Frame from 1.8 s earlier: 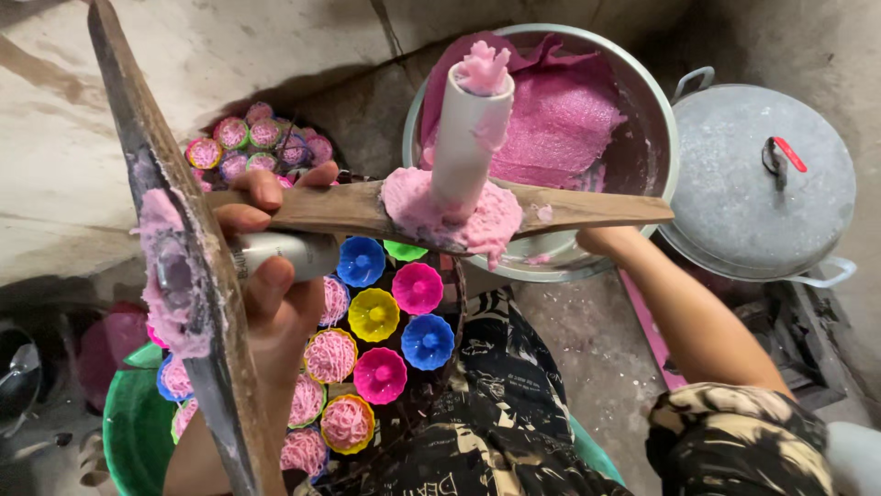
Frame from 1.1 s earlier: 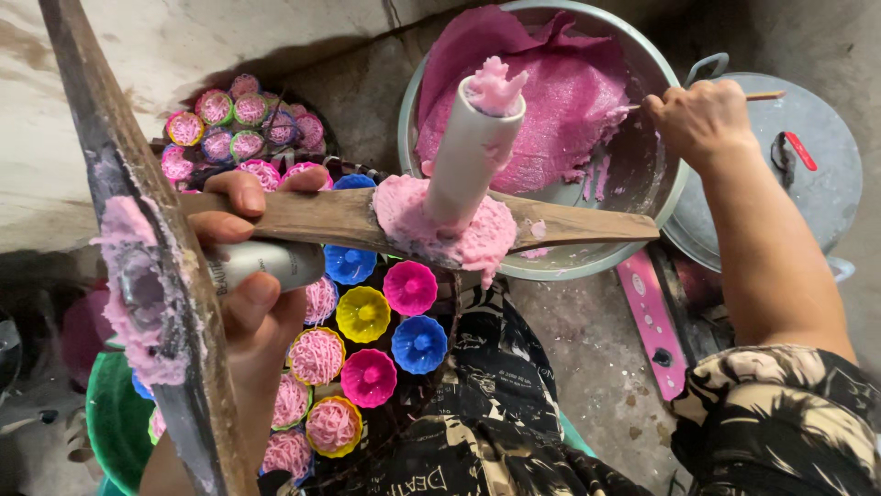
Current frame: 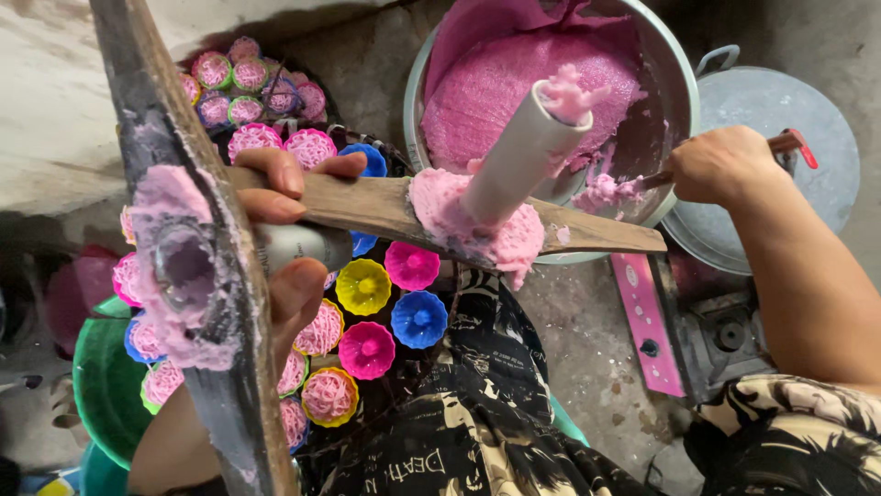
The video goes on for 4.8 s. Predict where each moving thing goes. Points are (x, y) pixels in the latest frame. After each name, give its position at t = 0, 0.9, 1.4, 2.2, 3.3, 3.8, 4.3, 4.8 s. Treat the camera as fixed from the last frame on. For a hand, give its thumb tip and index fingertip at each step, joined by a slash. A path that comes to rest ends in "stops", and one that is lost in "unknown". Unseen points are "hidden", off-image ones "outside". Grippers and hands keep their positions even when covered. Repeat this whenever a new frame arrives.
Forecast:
wooden press handle with metal barrel: (186, 269) (525, 219) (519, 185) (517, 181) (533, 189) (486, 143) (532, 195) (513, 183)
wooden plunger with white rod: (476, 215) (488, 288) (482, 266) (491, 259) (491, 269) (501, 227) (496, 263) (481, 267)
wooden spatula: (681, 172) (762, 160) (817, 245) (795, 185) (810, 234) (668, 182) (873, 231) (747, 270)
left hand: (329, 274)/(297, 218) (511, 204)/(519, 172) (504, 192)/(488, 158) (493, 176)/(485, 154) (509, 186)/(499, 164) (473, 127)/(467, 108) (517, 189)/(502, 166) (490, 176)/(484, 156)
right hand: (690, 176)/(691, 180) (828, 189)/(816, 131) (740, 261)/(704, 214) (835, 224)/(877, 157) (618, 257)/(603, 229) (699, 217)/(722, 178) (760, 243)/(772, 209) (632, 261)/(584, 240)

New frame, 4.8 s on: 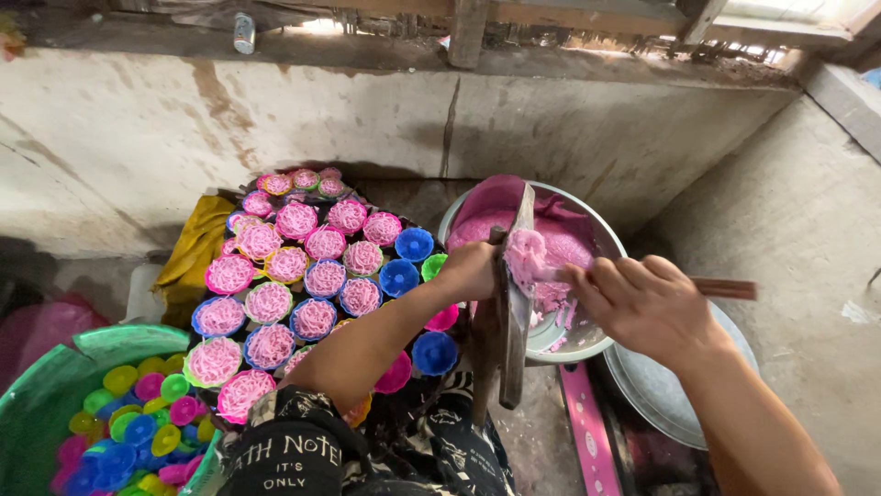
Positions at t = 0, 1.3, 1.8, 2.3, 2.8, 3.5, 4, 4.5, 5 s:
wooden press handle with metal barrel: (518, 282) (520, 270) (502, 259) (386, 227) (305, 339) (302, 372) (150, 471) (171, 459) (183, 469)
wooden plunger with white rod: (486, 338) (499, 326) (496, 339) (474, 322) (438, 323) (308, 337) (32, 490) (90, 482) (90, 488)
wooden spatula: (640, 282) (584, 282) (581, 292) (542, 329) hidden hidden hidden hidden hidden
left hand: (505, 273)/(502, 263) (515, 258)/(509, 250) (502, 252)/(499, 246) (437, 260)/(445, 236) (321, 364)/(329, 307) (316, 375)/(305, 355) (100, 456)/(131, 421) (135, 442)/(159, 416) (160, 444)/(178, 425)
right hand: (593, 283)/(572, 264) (576, 284)/(592, 275) (583, 307)/(593, 293) (548, 301)/(541, 282) (483, 348)/(417, 324) (316, 435)/(321, 351) (453, 281)/(451, 289) (458, 334)/(452, 339) (419, 420)/(412, 423)

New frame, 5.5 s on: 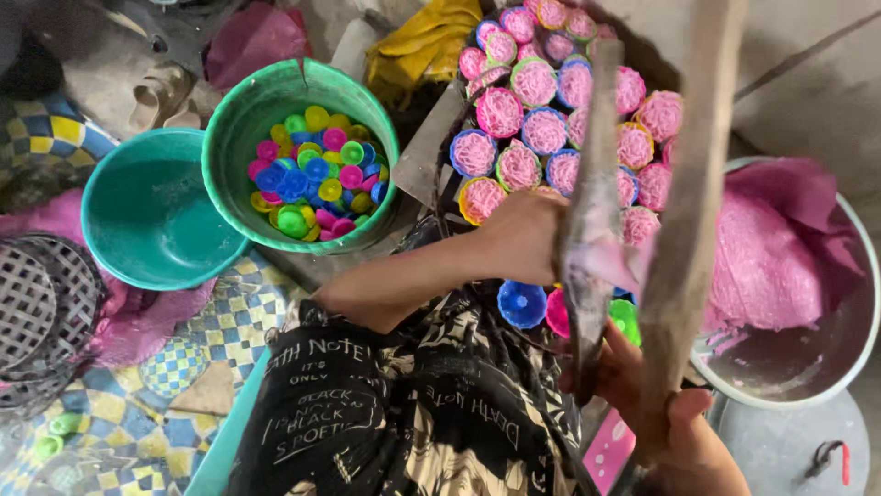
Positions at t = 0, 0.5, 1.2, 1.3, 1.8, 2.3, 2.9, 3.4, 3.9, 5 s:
wooden press handle with metal barrel: (588, 255) (612, 281) (567, 223) (574, 214) (556, 233) (583, 249) (631, 266) (624, 254) (602, 253) (792, 317)
wooden plunger with white rod: (681, 255) (737, 253) (632, 208) (638, 202) (610, 225) (639, 222) (683, 261) (669, 247) (644, 245) outside
left hand: (567, 273)/(563, 241) (637, 71)/outside outside/(549, 3) outside outside/(528, 31) outside (573, 35)/(661, 53) (558, 26)/(632, 56) (543, 23)/(611, 60) (727, 326)/(744, 315)
right hand: (677, 398)/(603, 339) (764, 372)/(630, 336) (709, 309)/(645, 292) (714, 303)/(656, 288) (671, 319)/(634, 316) (721, 362)/(644, 347) (751, 338)/(691, 359) (733, 321)/(703, 352) (698, 327)/(679, 348) outside

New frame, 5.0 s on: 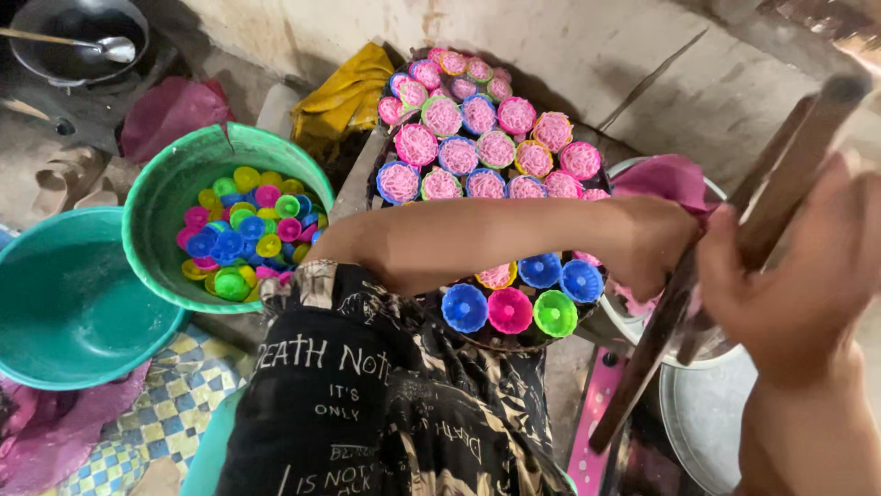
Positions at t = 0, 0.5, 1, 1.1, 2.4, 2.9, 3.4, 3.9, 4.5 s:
wooden press handle with metal barrel: (688, 276) (732, 289) (712, 244) (725, 211) (642, 177) (646, 202) (639, 193) (635, 206) (633, 227)
wooden plunger with white rod: (771, 214) (754, 333) outside (865, 319) (711, 256) (707, 274) (704, 261) (700, 268) (694, 271)
wooden spatula: hidden hidden hidden hidden (719, 326) (757, 313) (727, 331) (728, 318) (710, 342)
left hand: (643, 295)/(654, 283) (670, 313)/(696, 287) (685, 274)/(730, 244) (716, 269)/(751, 234) (675, 215)/(680, 197) (669, 243)/(675, 220) (665, 238)/(671, 212) (657, 252)/(667, 220) (644, 274)/(666, 236)
right hand: (743, 215)/(825, 165) (821, 291)/(823, 300) outside outside (740, 356)/(721, 339) (747, 301)/(745, 314) (719, 328)/(718, 337) (728, 317)/(727, 328) (710, 348)/(704, 351)

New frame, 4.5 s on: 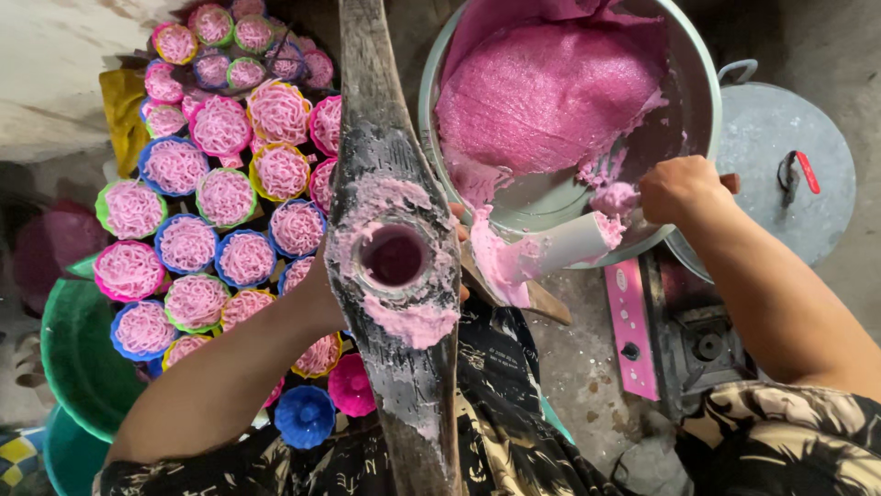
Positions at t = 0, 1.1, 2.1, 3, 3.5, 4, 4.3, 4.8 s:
wooden press handle with metal barrel: (394, 258) (423, 246) (555, 166) (539, 166) (506, 151) (545, 169) (527, 135) (531, 130)
wooden plunger with white rod: (507, 262) (504, 270) (514, 227) (508, 243) (495, 241) (509, 244) (509, 230) (527, 228)
wooden spatula: (661, 193) (649, 200) (842, 77) (867, 155) outside (785, 219) outside (716, 212)
left hand: (438, 315)/(451, 231) (435, 281)/(415, 210) (529, 173)/(520, 147) (522, 180)/(512, 143) (496, 176)/(487, 136) (524, 184)/(510, 155) (504, 158)/(499, 113) (526, 140)/(522, 106)
right hand: (661, 203)/(659, 204) (655, 207)/(657, 208) (690, 169)/(708, 108) (713, 214)/(751, 158) outside (624, 242)/(627, 214) (866, 251)/outside (714, 223)/(749, 194)

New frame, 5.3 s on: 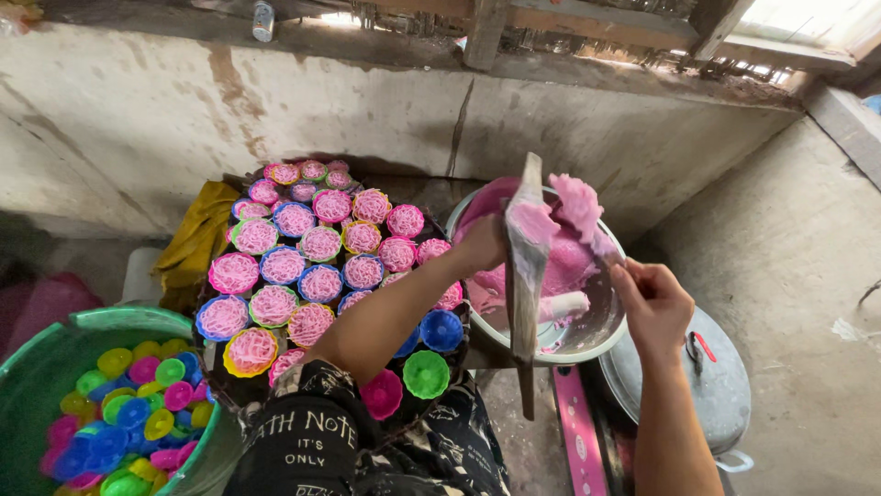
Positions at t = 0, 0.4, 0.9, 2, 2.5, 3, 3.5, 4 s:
wooden press handle with metal barrel: (527, 241) (492, 213) (391, 195) (344, 361) (317, 413) (364, 397) (356, 395) (343, 397)
wooden plunger with white rod: (533, 314) (514, 302) (483, 345) (354, 305) (363, 349) (398, 358) (388, 358) (377, 373)
wooden spatula: (613, 255) (611, 293) hidden hidden hidden hidden hidden hidden
left hand: (532, 240)/(530, 223) (509, 209)/(510, 184) (440, 228)/(449, 190) (331, 389)/(323, 361) (165, 289)/(198, 209) (156, 274)/(236, 226) (173, 263)/(241, 241) (161, 269)/(235, 254)
right hand: (608, 271)/(622, 265) (623, 308)/(625, 304) (521, 360)/(501, 311) (381, 445)/(372, 323) (473, 417)/(424, 435) (513, 393)/(491, 402) (488, 401)/(491, 417) (474, 416)/(478, 419)

